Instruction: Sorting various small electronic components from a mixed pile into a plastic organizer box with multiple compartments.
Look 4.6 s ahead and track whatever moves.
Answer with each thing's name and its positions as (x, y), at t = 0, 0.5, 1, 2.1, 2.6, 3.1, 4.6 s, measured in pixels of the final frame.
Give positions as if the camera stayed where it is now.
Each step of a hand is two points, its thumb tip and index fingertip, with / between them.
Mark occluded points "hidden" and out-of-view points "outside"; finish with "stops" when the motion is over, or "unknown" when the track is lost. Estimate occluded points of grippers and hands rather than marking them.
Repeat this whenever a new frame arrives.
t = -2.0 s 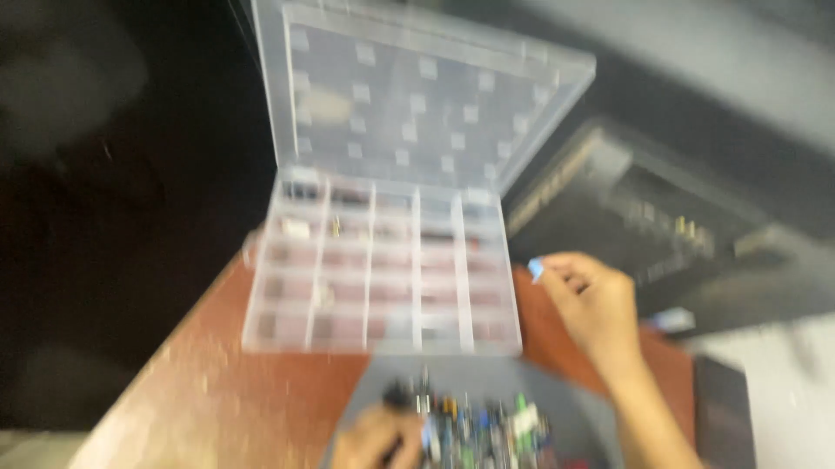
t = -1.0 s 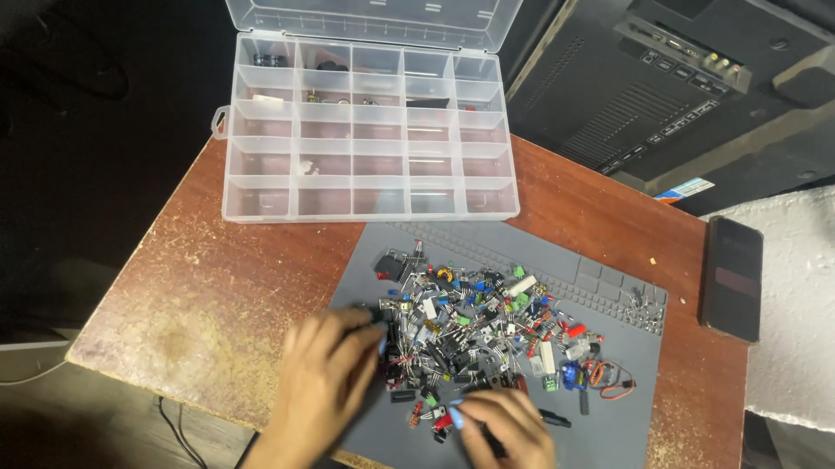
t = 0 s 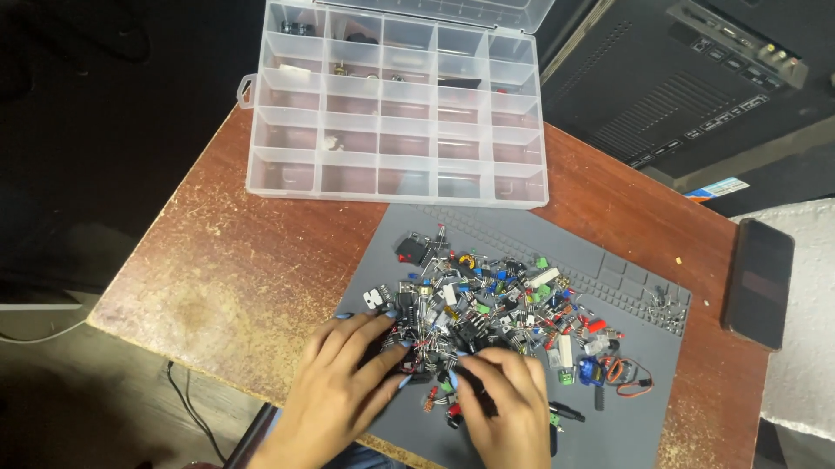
small red component: hidden hidden hidden (429, 313) (484, 152) hidden hidden
left hand: (405, 378)/(403, 347) (420, 408)/(410, 375) (428, 405)/(431, 385) (414, 325)/(407, 322) (475, 153)/(478, 151) (491, 108)/(488, 127) (455, 284)/(457, 263)
right hand: (459, 376)/(463, 358) (461, 405)/(467, 388) (457, 411)/(463, 388) (516, 346)/(509, 340) (531, 342)/(523, 342) (593, 335)/(577, 327) (529, 318)/(522, 321)

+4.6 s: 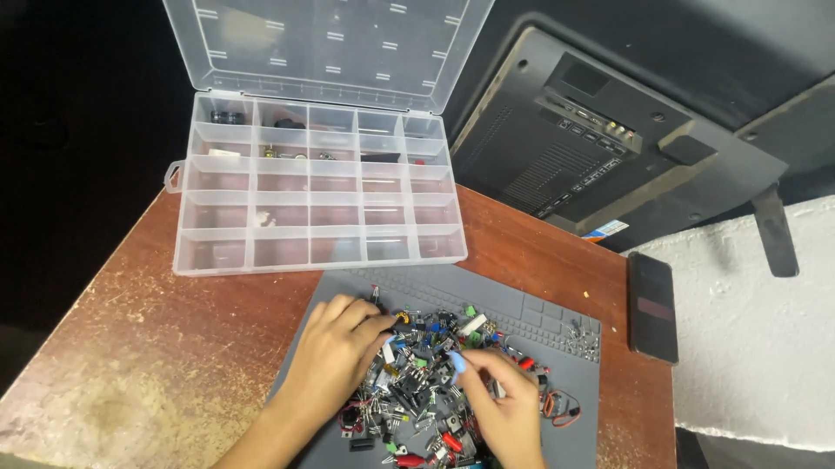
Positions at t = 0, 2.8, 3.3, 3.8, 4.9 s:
left hand: (390, 339)/(391, 319) (358, 118)/(364, 111) (344, 129)/(352, 126) (350, 310)/(356, 309) (387, 370)/(391, 354)

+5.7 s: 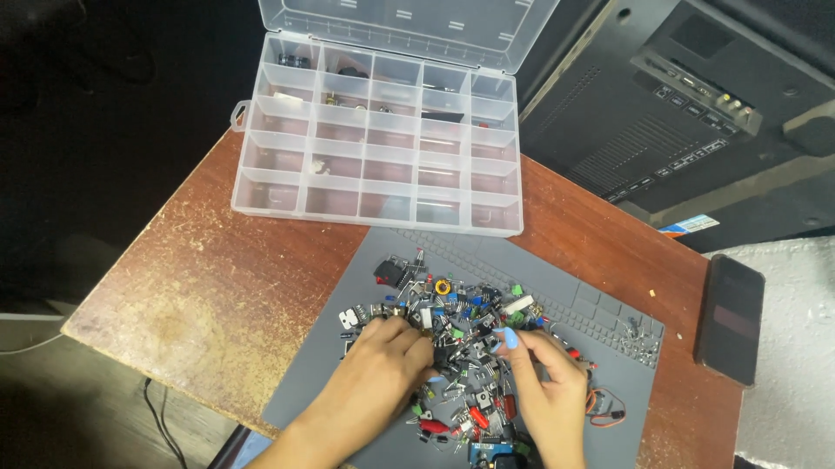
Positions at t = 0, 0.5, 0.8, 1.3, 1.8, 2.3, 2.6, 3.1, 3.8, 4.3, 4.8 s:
white rectangular ceramic resistor: (518, 305) (518, 305) (518, 305) (518, 305) (518, 305) (518, 305) (518, 305) (516, 305) (510, 325) (472, 351) (459, 334)
small black cylindrical capacitor: hidden (438, 334) (440, 278) (458, 68) (450, 75) (442, 82) hidden hidden hidden hidden hidden
left hand: (443, 371)/(419, 368) (424, 343)/(442, 328) (431, 294)/(444, 282) (415, 89)/(460, 68) (426, 87)/(440, 97) (435, 129)/(457, 128) (420, 291)/(431, 278) (405, 357)/(410, 345) (415, 362)/(421, 351) (464, 358)/(469, 332) (450, 344)/(452, 327)
right hand: (511, 340)/(497, 338) (502, 339)/(491, 337) (496, 336)/(488, 344) (492, 331)/(483, 339) (495, 340)/(483, 354) (516, 336)/(502, 326) (544, 327)/(545, 309) (512, 323)/(526, 294) (509, 332)/(510, 318) (481, 359)/(492, 337) (502, 350)/(488, 334)

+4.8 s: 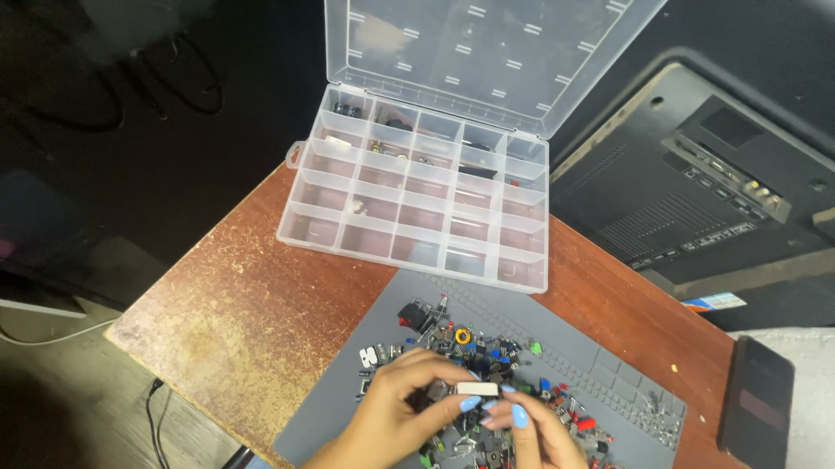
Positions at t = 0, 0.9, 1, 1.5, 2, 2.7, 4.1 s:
white rectangular ceramic resistor: (476, 388) hidden hidden hidden (339, 145) stops
left hand: (467, 398)/(471, 380) (331, 121)/(341, 127) (327, 126)/(334, 133) (313, 135)/(326, 151) (376, 227)/(381, 231) (411, 382)/(412, 349) (462, 407)/(475, 409)
right hand: (515, 409)/(501, 390) (527, 409)/(512, 402) (530, 415)/(515, 405) (528, 410)/(513, 398) (535, 400)/(516, 396) (526, 408)/(509, 398) (495, 425)/(498, 417)

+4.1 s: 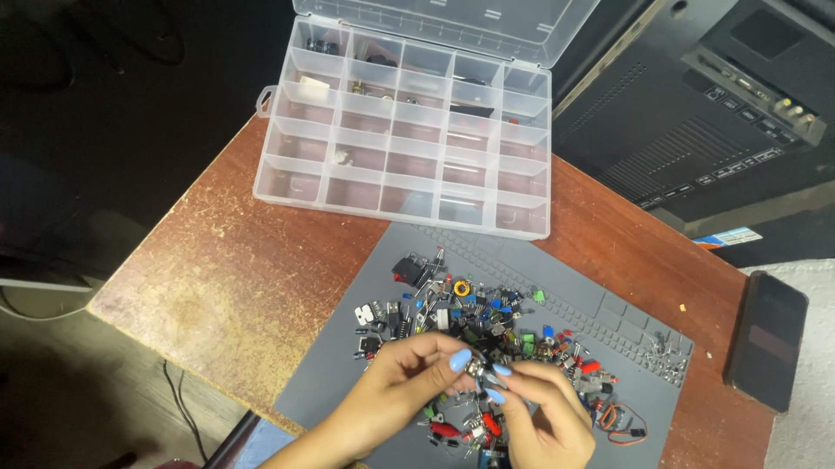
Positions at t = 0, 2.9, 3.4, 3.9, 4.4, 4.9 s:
small metal potentiometer: (478, 369) hidden (367, 95) stops
left hand: (463, 364)/(476, 365) (343, 99)/(355, 100) (384, 320)/(390, 308) outside (453, 444)/(478, 429) outside/(477, 424)
right hand: (498, 380)/(500, 372) (527, 368)/(498, 393) (563, 371)/(529, 391) outside/(523, 464) outside/(511, 441) (509, 425)/(520, 409)

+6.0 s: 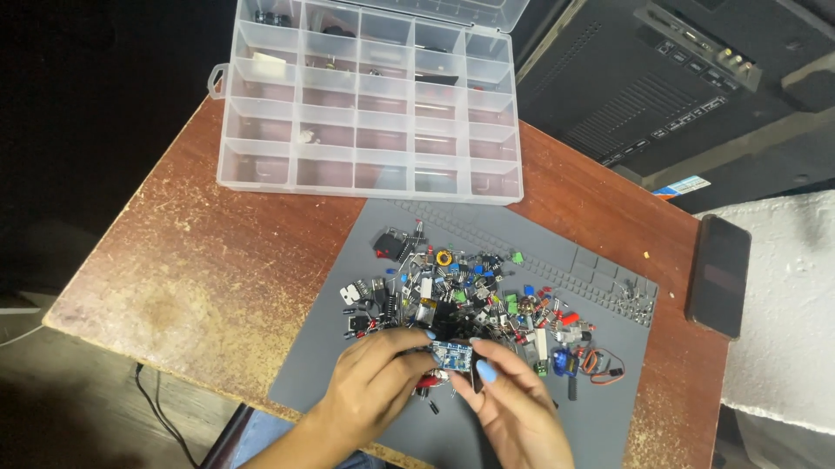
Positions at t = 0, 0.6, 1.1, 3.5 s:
small blue circuit board: (451, 356) (455, 337) (456, 313) (368, 15)
left hand: (418, 366)/(430, 358) (434, 344)/(445, 319) (413, 322)/(438, 318) (349, 32)/(364, 19)
right hand: (484, 372)/(477, 342) (475, 350)/(487, 331) (485, 322)/(475, 302) unknown

